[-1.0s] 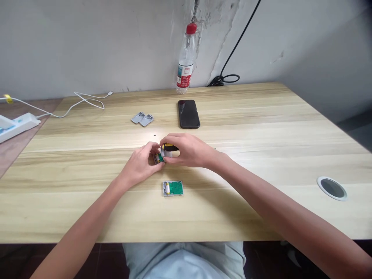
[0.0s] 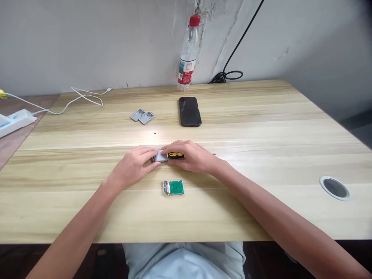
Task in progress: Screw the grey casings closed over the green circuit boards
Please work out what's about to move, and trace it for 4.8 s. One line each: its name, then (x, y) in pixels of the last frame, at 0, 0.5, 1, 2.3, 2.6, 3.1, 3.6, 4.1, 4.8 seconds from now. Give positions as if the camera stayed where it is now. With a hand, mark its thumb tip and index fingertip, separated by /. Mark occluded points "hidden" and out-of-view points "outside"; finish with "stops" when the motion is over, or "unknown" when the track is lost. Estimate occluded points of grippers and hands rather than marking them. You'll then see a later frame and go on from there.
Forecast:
black and yellow screwdriver: (176, 156) (178, 151) (182, 155) (180, 156) (177, 158) (193, 146) (189, 122) (177, 129) (176, 129)
grey casing cover: (160, 157) (163, 153) (164, 154) (165, 154) (165, 157) (168, 155) (170, 160) stops
left hand: (159, 162)/(161, 156) (160, 154)/(161, 155) (154, 133)/(156, 133) (164, 149)/(156, 153) (164, 148)/(159, 151) (168, 150)/(168, 148) (170, 156)/(174, 155) stops
right hand: (168, 161)/(161, 157) (175, 153)/(168, 151) (175, 157)/(170, 156) (169, 162)/(170, 157) (163, 172)/(169, 157) (173, 143)/(175, 148) (201, 71)/(180, 119) (170, 94)/(164, 123) (177, 133)/(159, 128)

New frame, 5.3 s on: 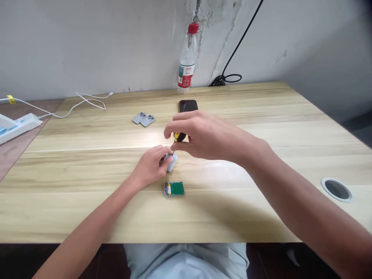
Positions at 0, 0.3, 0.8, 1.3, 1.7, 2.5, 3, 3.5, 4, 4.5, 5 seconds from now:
black and yellow screwdriver: (178, 138) (175, 138) (171, 142) (172, 141) (174, 142) (175, 137) (172, 144) (172, 137) (179, 133) stops
right hand: (174, 143)/(174, 145) (177, 140)/(178, 143) (177, 131)/(181, 136) (184, 136)/(177, 140) (188, 133)/(182, 141) (187, 134)/(175, 136) (171, 137)/(182, 141) (164, 134)/(173, 133) (175, 135)/(172, 131) (176, 138)/(165, 129) (182, 137)/(177, 139)

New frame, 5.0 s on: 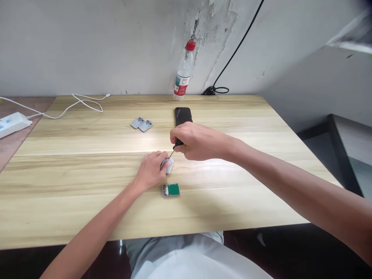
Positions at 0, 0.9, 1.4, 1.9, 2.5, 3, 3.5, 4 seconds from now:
black and yellow screwdriver: (177, 143) (176, 163) hidden hidden (184, 193) (167, 146) (171, 162) (171, 162)
green circuit board in casing: (171, 190) (171, 190) (171, 190) (171, 190) (171, 190) (161, 146) (158, 137) (158, 137)
grey casing cover: (145, 126) (145, 126) (145, 126) (149, 124) (158, 165) (151, 172) (156, 171) (159, 169)
left hand: (166, 162)/(167, 163) (152, 149)/(148, 156) (134, 142)/(132, 148) (146, 126)/(149, 126) (155, 173)/(160, 170) (150, 179)/(155, 176) (152, 169)/(154, 172) (150, 164)/(154, 168)
right hand: (181, 147)/(176, 148) (174, 167)/(166, 160) unknown

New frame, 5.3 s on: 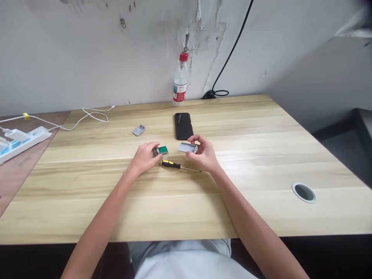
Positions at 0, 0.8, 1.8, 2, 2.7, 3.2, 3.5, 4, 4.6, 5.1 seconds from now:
black and yellow screwdriver: (176, 166) (176, 166) (176, 166) (176, 166) (169, 156) (179, 145) (179, 146) (175, 150) (175, 150) (178, 141)
grey casing cover: (187, 147) (162, 153) (160, 150) (162, 150) (160, 150) (162, 149) (163, 149) (162, 150) (162, 151) (166, 155)
left hand: (160, 155)/(161, 146) (161, 161)/(161, 150) (158, 153)/(161, 151) (158, 153)/(161, 150) (146, 158)/(148, 161) (156, 153)/(156, 154) (156, 151)/(156, 153) (157, 150)/(158, 151) (157, 150)/(156, 150) (163, 155)/(162, 153)
right hand: (187, 154)/(188, 144) (163, 158)/(161, 155) (166, 152)/(159, 152) (167, 151)/(162, 147) (172, 162)/(167, 157) (180, 151)/(172, 146) (174, 150)/(169, 141) (169, 153)/(165, 146) (168, 156)/(166, 148) (167, 144)/(171, 146)

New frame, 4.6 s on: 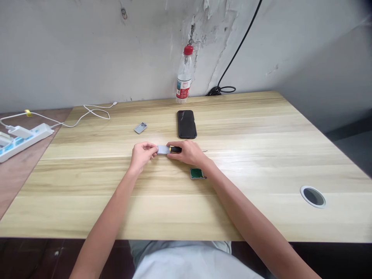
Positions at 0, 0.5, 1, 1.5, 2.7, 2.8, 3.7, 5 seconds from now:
black and yellow screwdriver: (176, 150) (180, 140) (177, 127) (165, 133) (163, 139) (164, 137) stops
grey casing cover: (163, 150) (167, 154) (170, 157) stops
left hand: (158, 149)/(157, 149) (165, 153)/(163, 152) (168, 156)/(167, 154) stops
right hand: (169, 154)/(167, 147) (168, 143)/(173, 145) (178, 110)/(177, 132) (157, 126)/(151, 130) (167, 139)/(160, 138) (164, 139)/(160, 135) (165, 138)/(163, 136) (166, 139)/(159, 136)

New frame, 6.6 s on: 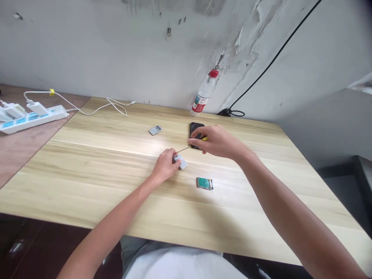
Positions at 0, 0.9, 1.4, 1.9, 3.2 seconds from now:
black and yellow screwdriver: (199, 142) (218, 160) (245, 184) (289, 222) (206, 169)
grey casing cover: (181, 162) (207, 157) hidden hidden hidden
grey casing cover: (155, 130) (155, 130) (158, 126) (167, 158) (166, 162)
green circuit board in casing: (204, 183) (204, 183) (204, 183) (204, 183) (193, 168)
left hand: (178, 161)/(178, 158) (163, 144)/(166, 144) (160, 129)/(160, 128) (164, 157)/(169, 158) (168, 163)/(170, 161)
right hand: (190, 141)/(194, 144) (211, 165)/(211, 162) unknown

